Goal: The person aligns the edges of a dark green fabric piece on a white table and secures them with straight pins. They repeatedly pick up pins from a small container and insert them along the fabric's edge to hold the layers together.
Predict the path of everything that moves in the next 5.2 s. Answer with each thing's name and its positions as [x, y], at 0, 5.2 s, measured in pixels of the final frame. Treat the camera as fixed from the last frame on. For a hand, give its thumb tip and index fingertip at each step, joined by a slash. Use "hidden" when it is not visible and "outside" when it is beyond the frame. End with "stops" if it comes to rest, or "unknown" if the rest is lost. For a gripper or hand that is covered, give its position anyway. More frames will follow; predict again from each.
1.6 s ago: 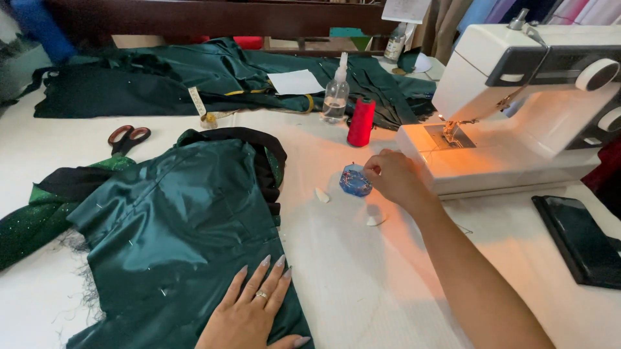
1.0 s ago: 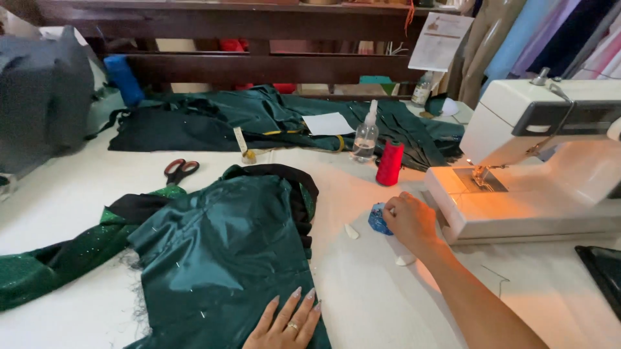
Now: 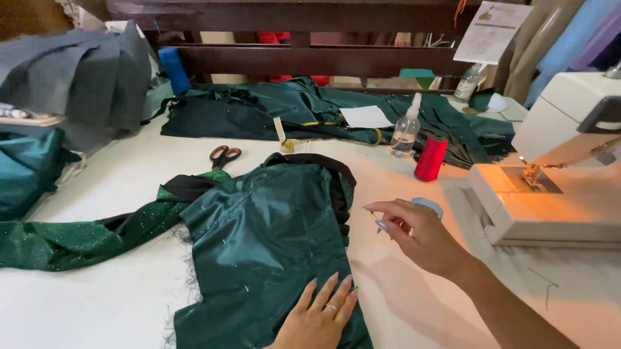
dark green satin fabric piece: [267, 267] [277, 309]
red-headed straight pin: [376, 218] [376, 299]
left hand: [347, 324]/[358, 293] outside
right hand: [385, 221]/[365, 210] [373, 348]/[369, 314]

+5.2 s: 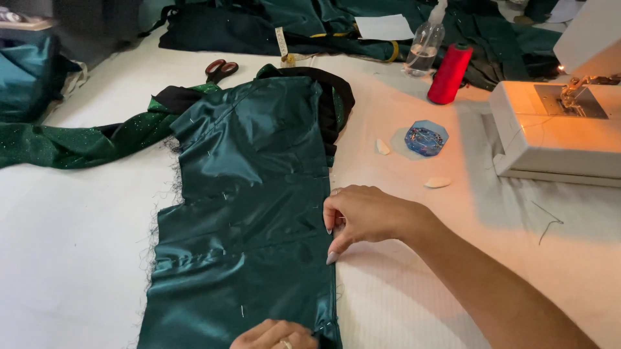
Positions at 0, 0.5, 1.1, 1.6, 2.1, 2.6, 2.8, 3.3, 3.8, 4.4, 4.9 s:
left hand: [298, 336]/[312, 347] [303, 328]/[316, 331] [301, 307]/[316, 309] outside [312, 347]/[322, 342] [336, 333]/[334, 317] [338, 345]/[338, 280] [337, 344]/[337, 283] [322, 332]/[341, 302] [328, 340]/[346, 302] [310, 315]/[325, 284]
right hand: [329, 264]/[334, 234] [328, 264]/[333, 233] [329, 262]/[334, 233] [329, 262]/[334, 234] [327, 263]/[334, 233] [329, 264]/[335, 233] [330, 260]/[334, 234] [323, 235]/[334, 234] [325, 251]/[334, 236] [324, 260]/[331, 236] [329, 257]/[332, 236]

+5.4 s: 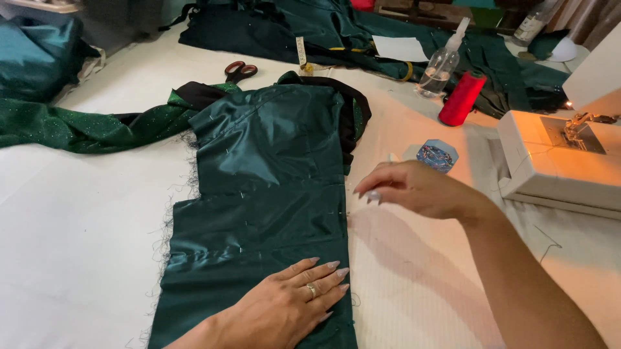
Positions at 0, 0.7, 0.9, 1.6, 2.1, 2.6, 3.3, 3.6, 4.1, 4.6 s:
dark green satin fabric piece: [264, 223] [264, 223] [264, 222] [264, 221] [264, 220] [264, 220] [262, 221] [262, 221] [263, 221] [260, 209]
red-headed straight pin: [369, 199] [346, 245] [342, 253] [342, 260] [353, 275] [352, 271] [341, 267] stops
left hand: [326, 318]/[348, 288] [327, 318]/[348, 290] [327, 318]/[347, 289] [327, 318]/[348, 289] [328, 318]/[348, 291] [331, 317]/[330, 277] [331, 313]/[329, 286] [330, 312]/[328, 284] [323, 294]/[328, 255] [330, 289]/[337, 264]
right hand: [373, 193]/[358, 196] [351, 245]/[349, 240] [349, 253]/[345, 248] [348, 262]/[343, 258] [358, 276]/[362, 279] [357, 272]/[365, 278] [342, 271]/[349, 273] [338, 266]/[342, 269] [341, 282]/[343, 269] [354, 289]/[345, 267]

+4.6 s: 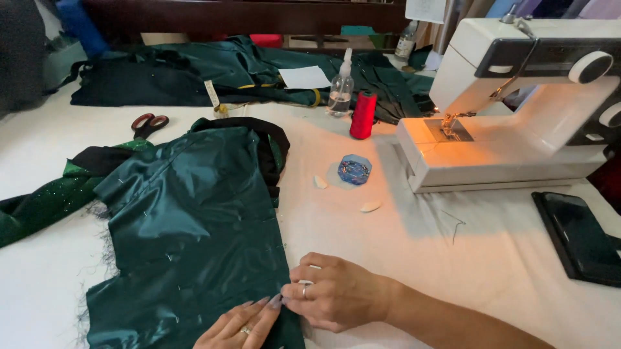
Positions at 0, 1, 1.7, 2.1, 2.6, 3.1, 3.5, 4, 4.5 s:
dark green satin fabric piece: [192, 267] [205, 272] [205, 272] [205, 272] [205, 272] [205, 272] [204, 280] stops
green-headed straight pin: hidden hidden [354, 162] [351, 154] [337, 304] [342, 317] [341, 312] [331, 325] outside
left hand: [277, 330]/[279, 301] outside/[294, 321] outside/[292, 317] outside/[296, 323] outside/[297, 328] outside outside outside outside
right hand: [299, 322]/[287, 303] [358, 164]/[355, 167] [357, 163]/[353, 162] [357, 154]/[351, 152] [341, 303]/[340, 301] [344, 321]/[345, 318] [345, 312]/[343, 311] [335, 328]/[314, 327] outside

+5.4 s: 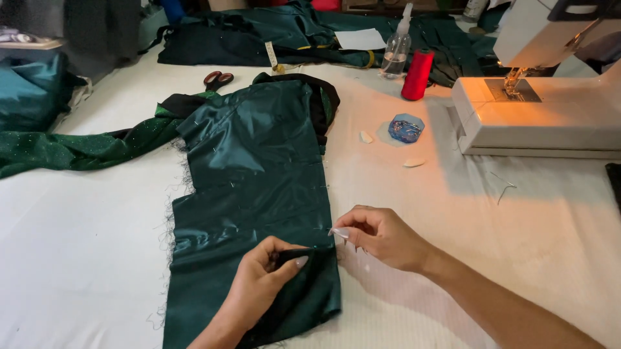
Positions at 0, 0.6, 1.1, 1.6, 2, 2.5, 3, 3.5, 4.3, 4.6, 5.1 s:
green-headed straight pin: [331, 232] [312, 246] [311, 247] [315, 243] [316, 243] [317, 241] [326, 251] [332, 252] [354, 266] stops
left hand: [303, 260]/[302, 255] [302, 257]/[304, 241] [302, 254]/[303, 239] [304, 254]/[306, 242] [301, 254]/[305, 243] [300, 254]/[305, 244] [299, 252]/[307, 244] [311, 271]/[319, 260] [341, 305]/[336, 302] [327, 311]/[323, 279] [336, 312]/[340, 292]
right hand: [344, 230]/[333, 234] [315, 246]/[312, 247] [316, 248]/[309, 247] [324, 241]/[315, 243] [323, 238]/[318, 239] [326, 234]/[321, 235] [335, 235]/[329, 238] [334, 241]/[331, 245] [358, 262]/[355, 260] [338, 288]/[341, 280] [359, 273]/[354, 263]

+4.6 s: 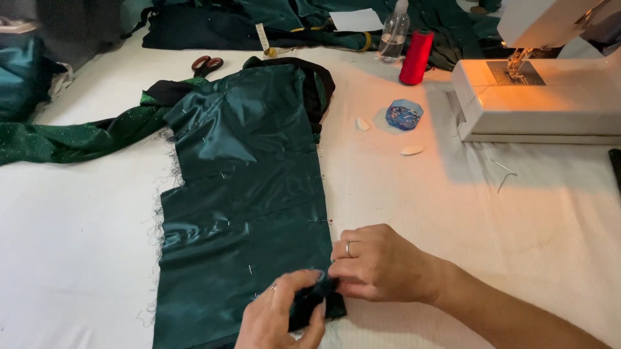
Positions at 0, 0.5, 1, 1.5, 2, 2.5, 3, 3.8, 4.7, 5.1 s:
green-headed straight pin: [347, 262] [346, 263] [355, 252] [359, 265] [357, 267] [350, 251] [344, 234] [318, 260] [310, 260] [310, 258]
left hand: [320, 308]/[316, 276] [331, 309]/[334, 288] [340, 310]/[337, 309] [330, 309]/[336, 295] [336, 309]/[338, 300] [333, 303]/[332, 297] [326, 295]/[328, 299] [327, 297]/[328, 292] [310, 292]/[313, 275] [288, 269]/[298, 269]
right hand: [331, 286]/[334, 277] [353, 269]/[348, 258] [357, 257]/[348, 256] [355, 255]/[350, 256] [362, 252]/[363, 245] [364, 261]/[362, 261] [348, 232]/[332, 233] [319, 260]/[319, 262] [315, 255]/[309, 258] [313, 251]/[310, 255]

